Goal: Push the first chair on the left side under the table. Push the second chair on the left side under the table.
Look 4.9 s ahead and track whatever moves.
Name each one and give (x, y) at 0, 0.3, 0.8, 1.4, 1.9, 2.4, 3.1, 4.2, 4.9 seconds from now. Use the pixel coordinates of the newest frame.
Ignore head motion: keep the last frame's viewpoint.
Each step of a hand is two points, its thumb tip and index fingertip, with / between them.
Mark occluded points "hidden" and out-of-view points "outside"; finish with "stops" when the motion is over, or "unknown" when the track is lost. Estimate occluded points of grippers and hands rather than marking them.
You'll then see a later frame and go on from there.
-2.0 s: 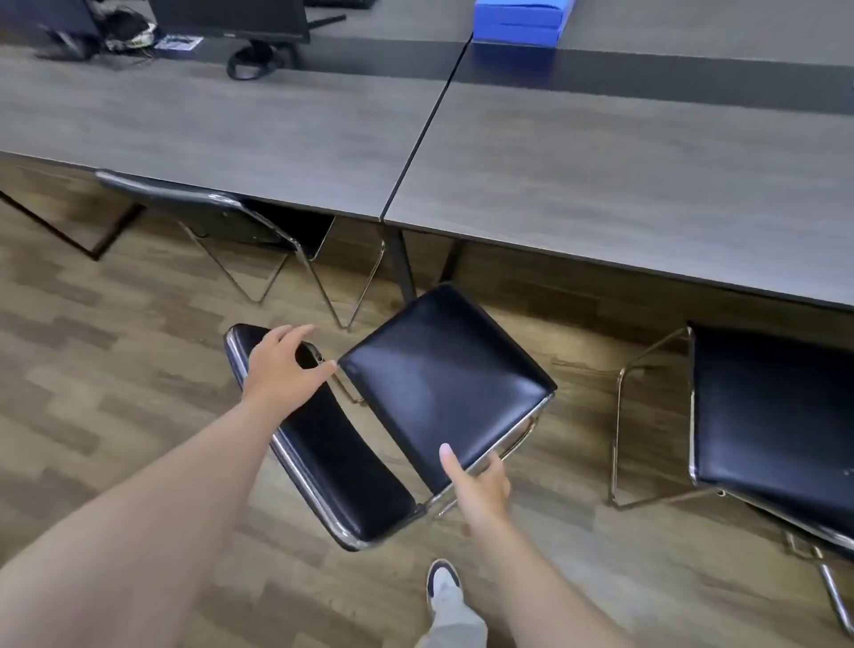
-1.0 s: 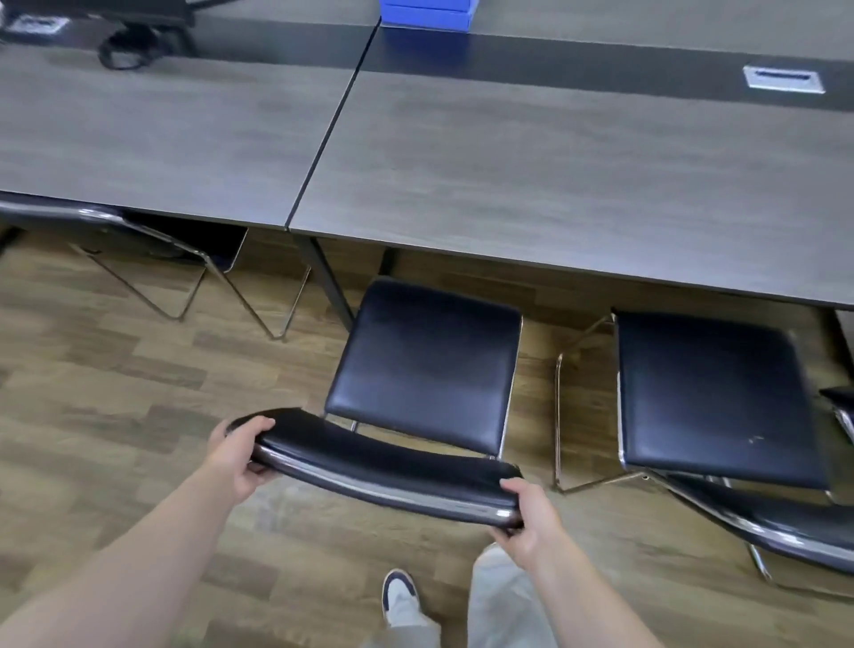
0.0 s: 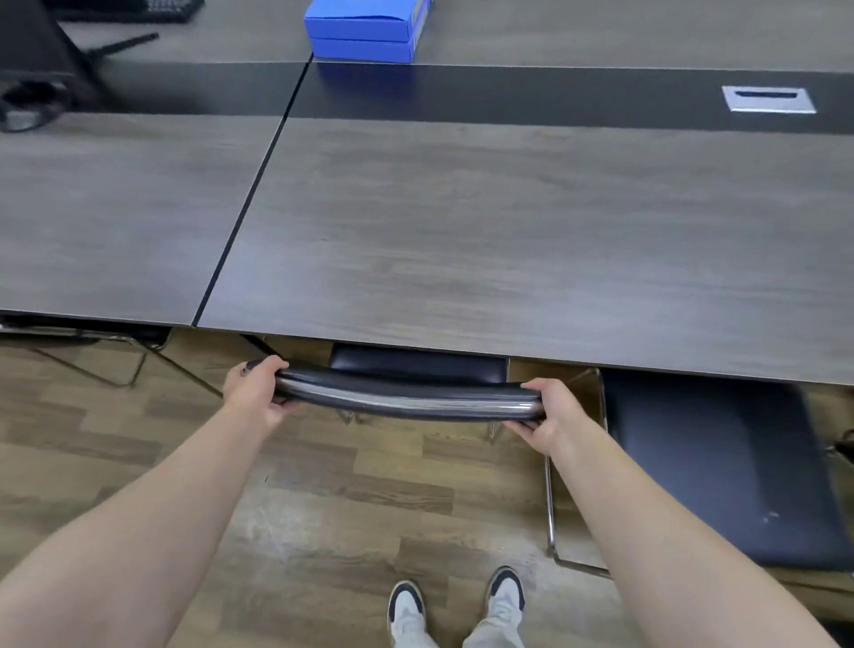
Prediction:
black chair with chrome frame: (411, 387) (399, 380) (385, 376) stops
black chair with chrome frame: (727, 474) (727, 474) (727, 474) (727, 474) (748, 537) (762, 552) (739, 472) (703, 405) (728, 406)
left hand: (292, 364)/(271, 364) (283, 348)/(259, 348) (308, 358)/(293, 375) (580, 500)/(550, 482) outside outside (750, 516)/(729, 512) (674, 371)/(648, 376) (680, 365)/(632, 381)
right hand: (517, 389)/(522, 394) (494, 373)/(502, 379) (544, 403)/(540, 409) outside outside outside outside outside outside

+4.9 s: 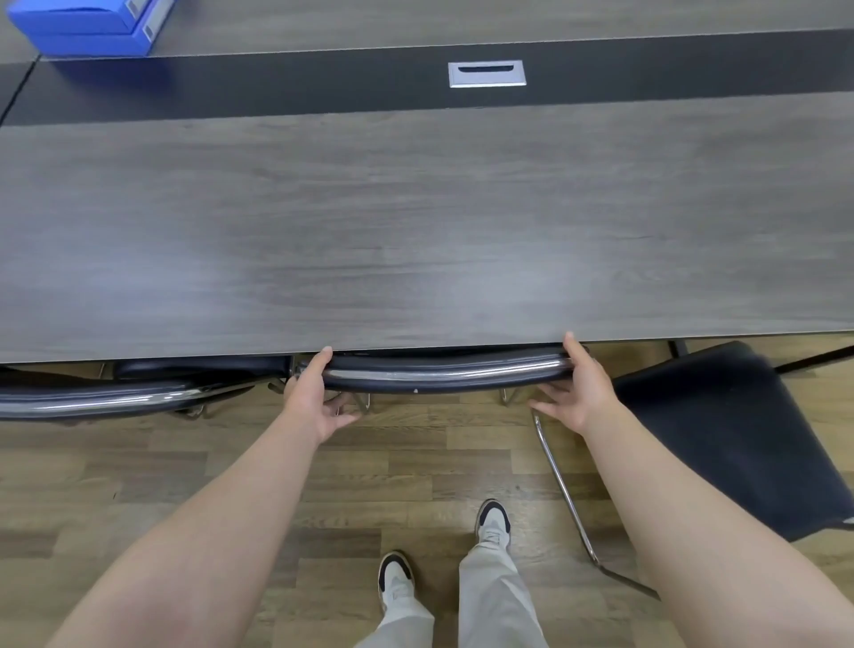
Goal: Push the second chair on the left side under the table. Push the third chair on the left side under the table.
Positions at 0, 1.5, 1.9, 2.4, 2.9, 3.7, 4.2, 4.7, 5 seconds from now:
black chair with chrome frame: (443, 371) (468, 372) stops
black chair with chrome frame: (747, 448) (747, 448) (748, 515) (765, 525) (770, 505) (700, 374) (693, 352) (699, 355) (704, 355)
left hand: (337, 346)/(327, 363) outside outside/(762, 623) outside outside (730, 388)/(718, 394) (714, 342)/(698, 344) (714, 349)/(708, 347) (719, 348)/(712, 350)
right hand: (557, 332)/(559, 349) outside outside outside outside outside outside outside outside

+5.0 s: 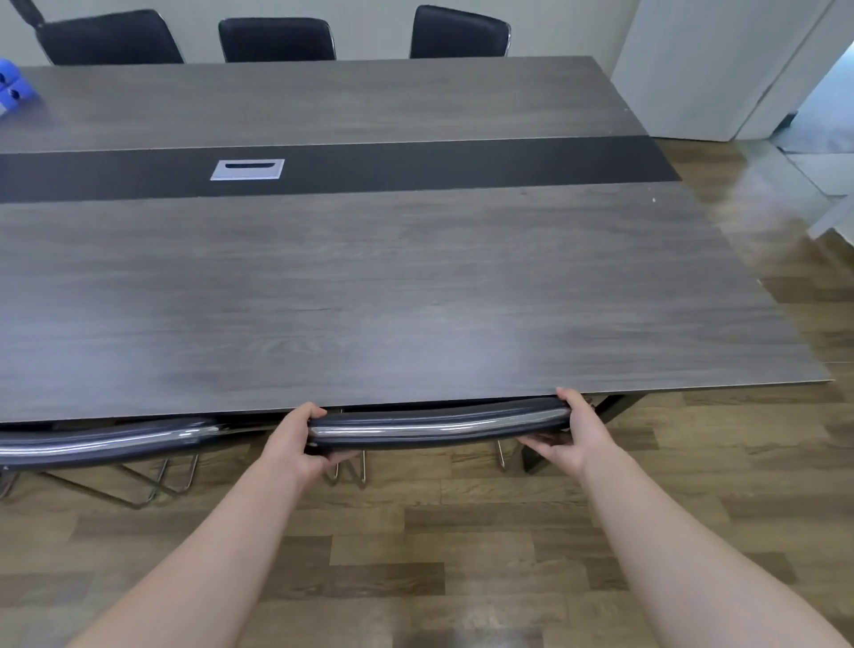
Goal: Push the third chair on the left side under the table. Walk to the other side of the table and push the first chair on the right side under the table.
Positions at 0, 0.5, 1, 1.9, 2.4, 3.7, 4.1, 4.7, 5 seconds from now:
black chair with chrome frame: (438, 424) outside stops
left hand: (333, 416)/(329, 418) (383, 387)/(362, 347) (686, 319)/(659, 257) outside (839, 10)/outside outside outside outside outside
right hand: (546, 389)/(546, 400) (629, 410)/(630, 402) outside outside outside outside outside outside outside

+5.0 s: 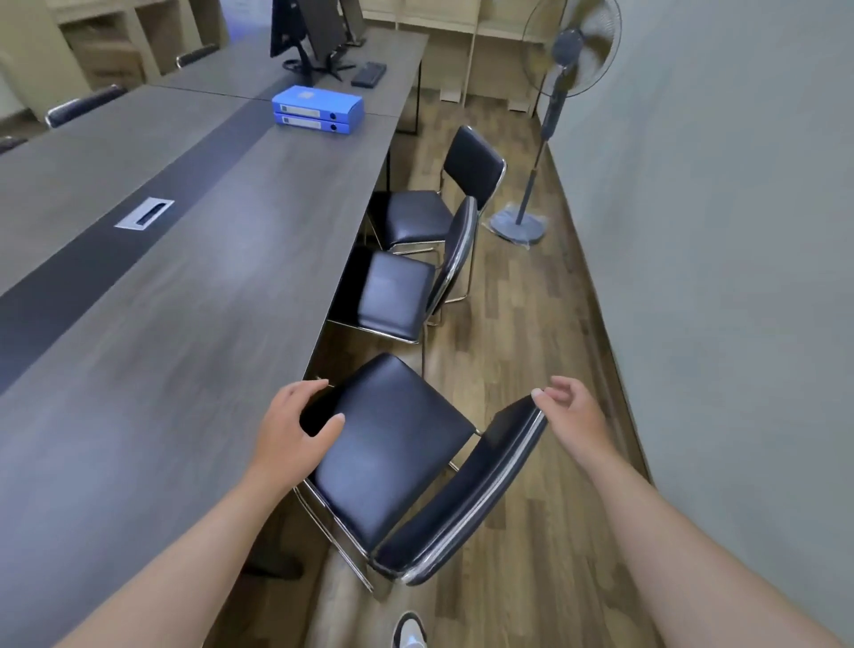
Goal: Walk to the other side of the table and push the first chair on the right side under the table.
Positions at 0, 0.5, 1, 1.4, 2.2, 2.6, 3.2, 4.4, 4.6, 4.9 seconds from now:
black chair with chrome frame: (420, 468) (420, 468) (420, 468) (449, 440) (394, 410) (353, 399) (321, 402) stops
left hand: (339, 418)/(331, 388) (344, 399)/(325, 380) (404, 470)/(363, 465) (419, 521)/(403, 559) (384, 487)/(372, 505) (336, 459)/(329, 477) (296, 445)/(293, 467) (280, 437)/(284, 458) (302, 423)/(295, 462) (344, 360)/(323, 392)
right hand: (536, 388)/(550, 376) (499, 342)/(509, 329) (507, 372)/(509, 360) (522, 403)/(528, 410) (456, 353)/(456, 352) (384, 325)/(384, 327) (339, 322)/(337, 325) (333, 311)/(336, 318) (354, 301)/(351, 306) (378, 267)/(373, 268)

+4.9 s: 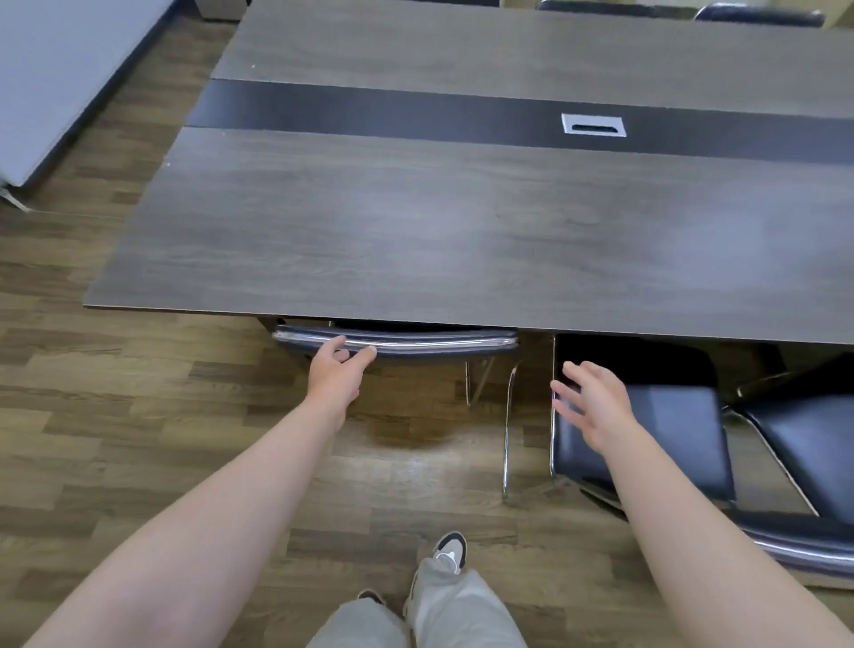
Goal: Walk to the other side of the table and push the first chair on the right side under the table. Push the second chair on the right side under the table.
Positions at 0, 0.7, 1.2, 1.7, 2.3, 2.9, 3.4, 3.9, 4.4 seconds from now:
black chair with chrome frame: (674, 454) (674, 454) (674, 454) (677, 466) (685, 468) (670, 408) (637, 363) (650, 359) (664, 361)
left hand: (373, 345)/(347, 336) (539, 418)/(510, 390) (660, 464)/(605, 440) (681, 493)/(648, 495) (670, 501)/(637, 495) (641, 412)/(631, 414) (594, 339)/(580, 342) (594, 333)/(580, 336) (641, 356)/(593, 363)
right hand: (565, 367)/(579, 365) (778, 520)/(789, 514) outside outside outside (831, 409)/(821, 415) (762, 341)/(760, 349) (762, 337)/(760, 347) (814, 368)/(795, 371)

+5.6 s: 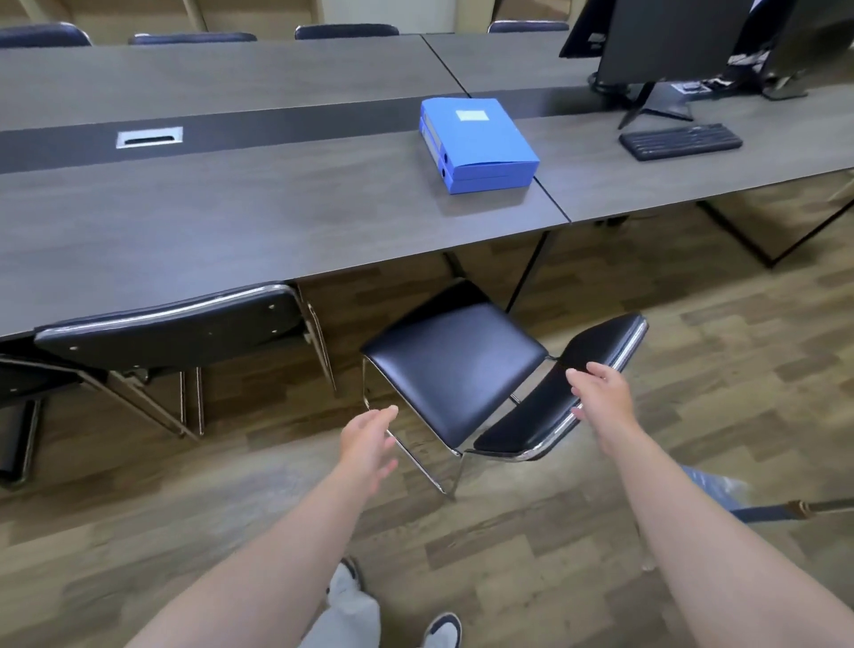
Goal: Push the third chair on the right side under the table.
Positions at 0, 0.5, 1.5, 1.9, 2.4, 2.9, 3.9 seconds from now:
black chair with chrome frame: (494, 374) (499, 387) (491, 398) (479, 398) (446, 363) (440, 330) (433, 326)
left hand: (399, 406)/(389, 411) (486, 411)/(471, 421) (542, 416)/(530, 430) (497, 417)/(487, 424) (414, 348)/(410, 353) (398, 273)/(391, 280) (389, 261)/(383, 271)
right hand: (569, 371)/(584, 366) (608, 327)/(635, 334) (613, 321)/(613, 331) (601, 334)/(604, 336) (545, 306)/(548, 313) (512, 245)/(519, 256) (501, 237)/(508, 250)

